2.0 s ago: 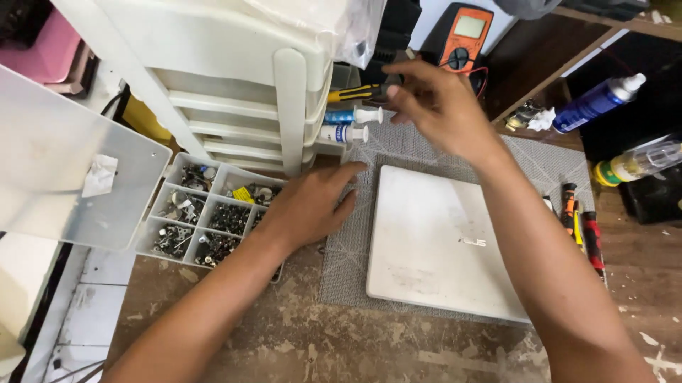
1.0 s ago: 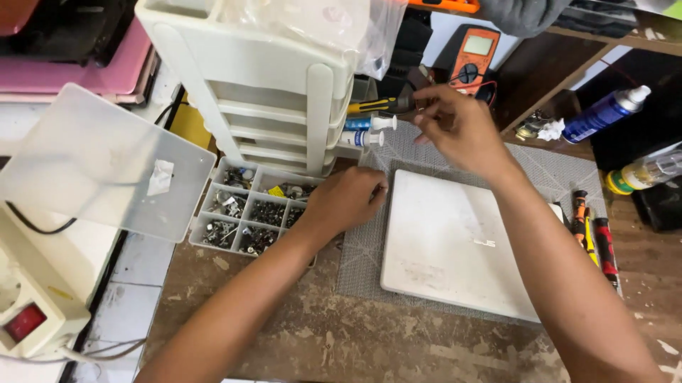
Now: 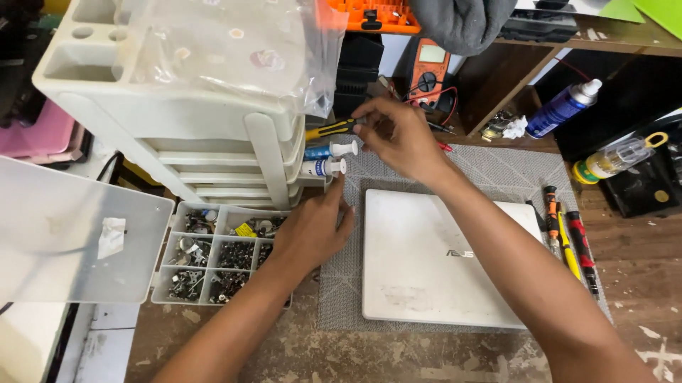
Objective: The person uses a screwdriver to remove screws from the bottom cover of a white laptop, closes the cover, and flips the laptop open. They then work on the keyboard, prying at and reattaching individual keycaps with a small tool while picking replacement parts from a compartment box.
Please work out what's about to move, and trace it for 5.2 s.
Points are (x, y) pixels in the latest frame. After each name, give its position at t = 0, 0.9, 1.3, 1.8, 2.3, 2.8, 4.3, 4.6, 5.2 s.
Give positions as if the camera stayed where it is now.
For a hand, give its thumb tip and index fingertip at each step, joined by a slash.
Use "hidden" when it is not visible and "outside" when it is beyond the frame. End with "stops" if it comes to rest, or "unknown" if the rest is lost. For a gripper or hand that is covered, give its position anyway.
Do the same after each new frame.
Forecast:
white ASUS laptop: (448, 257) (457, 260) (453, 260) (450, 259) (458, 260) (479, 270) (477, 273) (500, 265) (480, 276)
left hand: (348, 217)/(339, 178) (400, 223)/(394, 191) (416, 214)/(404, 194) (411, 206)/(403, 194) (429, 205)/(420, 190) (471, 234)/(450, 212) (607, 212)/(617, 182) (563, 327)/(508, 229) (409, 265)/(422, 237)
right hand: (358, 129)/(352, 116) (481, 213)/(473, 197) (505, 211)/(507, 202) (508, 212)/(513, 206) (523, 214)/(519, 215) (562, 185)/(525, 195) (542, 324)/(515, 288) (528, 303)/(502, 277) (478, 322)/(460, 306)

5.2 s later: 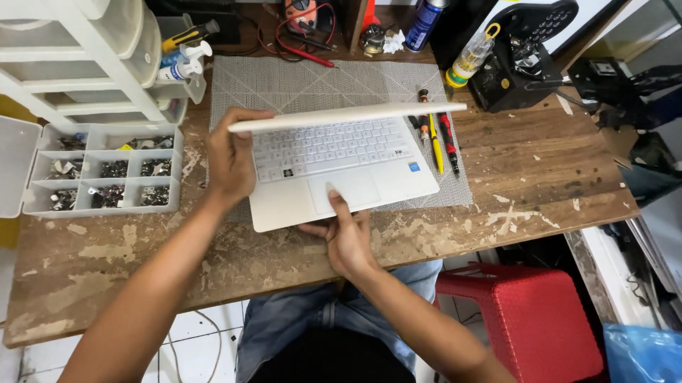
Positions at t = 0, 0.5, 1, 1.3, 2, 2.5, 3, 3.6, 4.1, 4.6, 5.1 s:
white ASUS laptop: (341, 160) (329, 128) (329, 126) (327, 124) (325, 113) stops
left hand: (239, 130)/(272, 121) (224, 35)/(235, 70) (227, 31)/(228, 25) (235, 30)/(226, 16) (258, 145)/(259, 142) (261, 135)/(263, 135) (254, 138)/(258, 134) (238, 128)/(230, 107) (226, 133)/(233, 115) (238, 139)/(245, 134) (241, 138)/(246, 138)
right hand: (335, 193)/(333, 192) (320, 216)/(327, 225) (324, 221)/(311, 246) (318, 226)/(317, 255) (310, 135)/(307, 134) (275, 130)/(264, 125) (275, 116)/(258, 115) (262, 138)/(255, 131) (253, 141)/(253, 137) stops

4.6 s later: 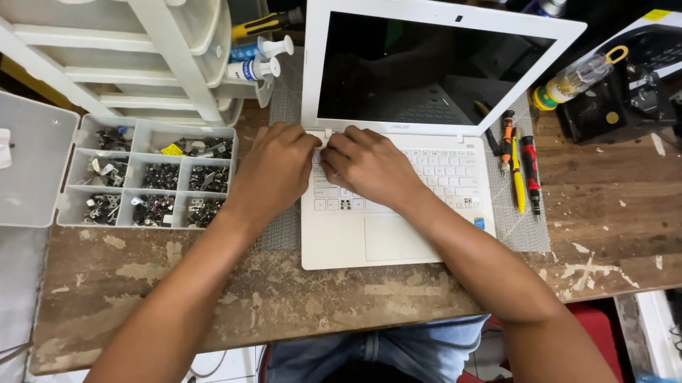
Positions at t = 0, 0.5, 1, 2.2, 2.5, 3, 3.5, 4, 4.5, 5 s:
small white keycap: hidden hidden (319, 157) (328, 149) (337, 138) (354, 147) (454, 163) (514, 157) (474, 159) (379, 159)
small black prying tool: (492, 141) (492, 141) (492, 141) (492, 141) (492, 141) (492, 141) (494, 135) (478, 143) (481, 156) (387, 150)
left hand: (307, 157)/(315, 151) (310, 156)/(315, 156) (309, 158)/(315, 158) (314, 158)/(318, 155) (328, 154)/(334, 131) (346, 156)/(354, 142) (449, 166)/(461, 160) (505, 154)/(519, 151) (470, 161)/(473, 151) (376, 157)/(380, 145)
right hand: (325, 161)/(329, 158) (326, 162)/(330, 159) (328, 162)/(324, 155) (337, 141)/(334, 142) (349, 132)/(343, 118) (363, 150)/(357, 130) (516, 146)/(518, 136) (505, 156)/(504, 151) (506, 166)/(507, 154) (395, 161)/(393, 153)

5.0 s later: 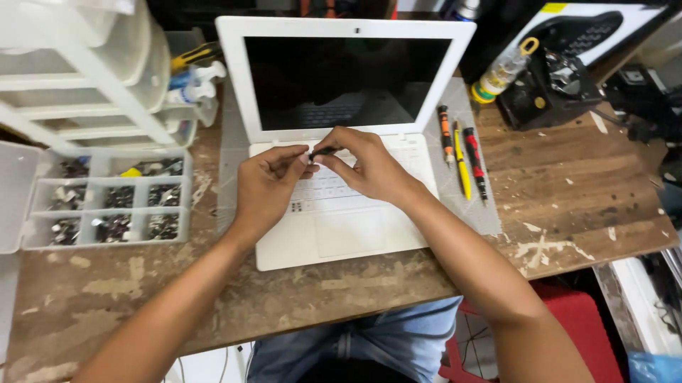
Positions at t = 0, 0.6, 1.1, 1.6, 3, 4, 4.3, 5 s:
small white keycap: (308, 159) (276, 159) (275, 167) (280, 167) (278, 161) (279, 168) (277, 165) (263, 156)
small black prying tool: (324, 152) (283, 148) (286, 163) (292, 163) (291, 151) (288, 164) (284, 164) (309, 135)
left hand: (307, 158)/(310, 147) (282, 166)/(276, 151) (281, 175)/(277, 161) (284, 176)/(278, 162) (283, 173)/(277, 157) (286, 176)/(278, 161) (284, 172)/(279, 160) (262, 159)/(262, 149)
right hand: (319, 159)/(314, 151) (278, 154)/(270, 147) (277, 168)/(268, 165) (281, 161)/(272, 162) (285, 153)/(277, 152) (277, 166)/(269, 165) (277, 163)/(272, 164) (303, 140)/(296, 128)

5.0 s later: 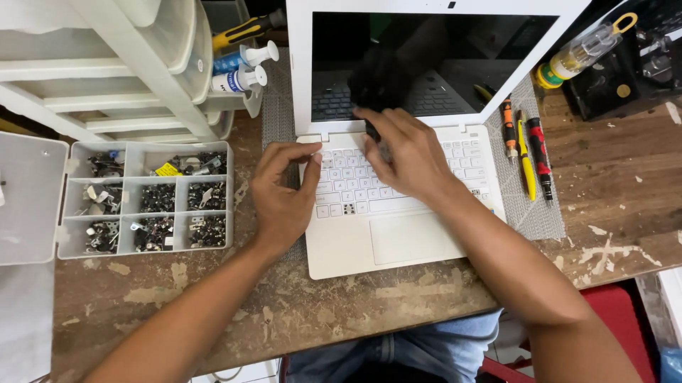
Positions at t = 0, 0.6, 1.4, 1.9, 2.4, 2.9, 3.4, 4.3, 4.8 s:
small white keycap: (319, 154) (333, 161) stops
small black prying tool: (371, 130) (358, 158) (353, 155) (358, 154) (365, 160) stops
left hand: (317, 157)/(318, 147) (321, 162)/(332, 158) (301, 154)/(304, 140) (303, 161)/(310, 150) (306, 163)/(310, 153) (317, 172)/(317, 164) (316, 170)/(316, 162) (306, 171)/(309, 158) (322, 165)/(321, 170)
right hand: (365, 136)/(357, 122) (330, 168)/(326, 151) (335, 162)/(326, 158) (338, 160)/(331, 159) (347, 159)/(337, 161) (342, 161)/(333, 159) (338, 162)/(331, 158) (339, 164)/(333, 163) (336, 164)/(326, 158)

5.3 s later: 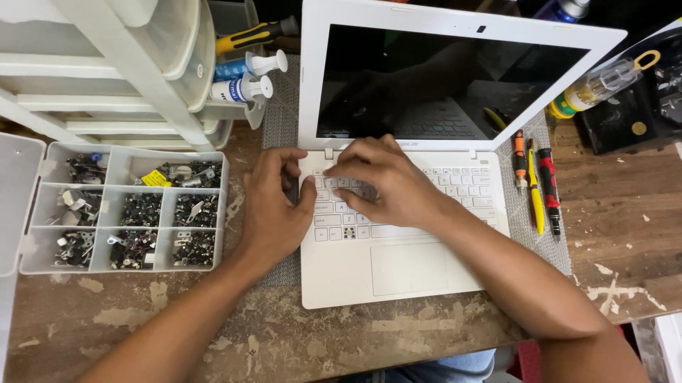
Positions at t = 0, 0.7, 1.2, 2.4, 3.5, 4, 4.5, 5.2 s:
small black prying tool: (364, 189) hidden hidden (363, 160) (365, 162) (330, 173) (339, 188) (346, 172)
left hand: (306, 186)/(303, 159) (305, 185)/(303, 159) (316, 183)/(307, 162) (319, 182)/(308, 156) (320, 182)/(310, 161) (292, 180)/(304, 172) (295, 184)/(312, 174) (293, 182)/(316, 173)
right hand: (338, 192)/(329, 179) (349, 192)/(336, 194) (348, 189)/(338, 191) (366, 204)/(339, 192) (377, 164)/(373, 162) (326, 185)/(323, 178) (341, 192)/(337, 190) (343, 175)/(336, 173)

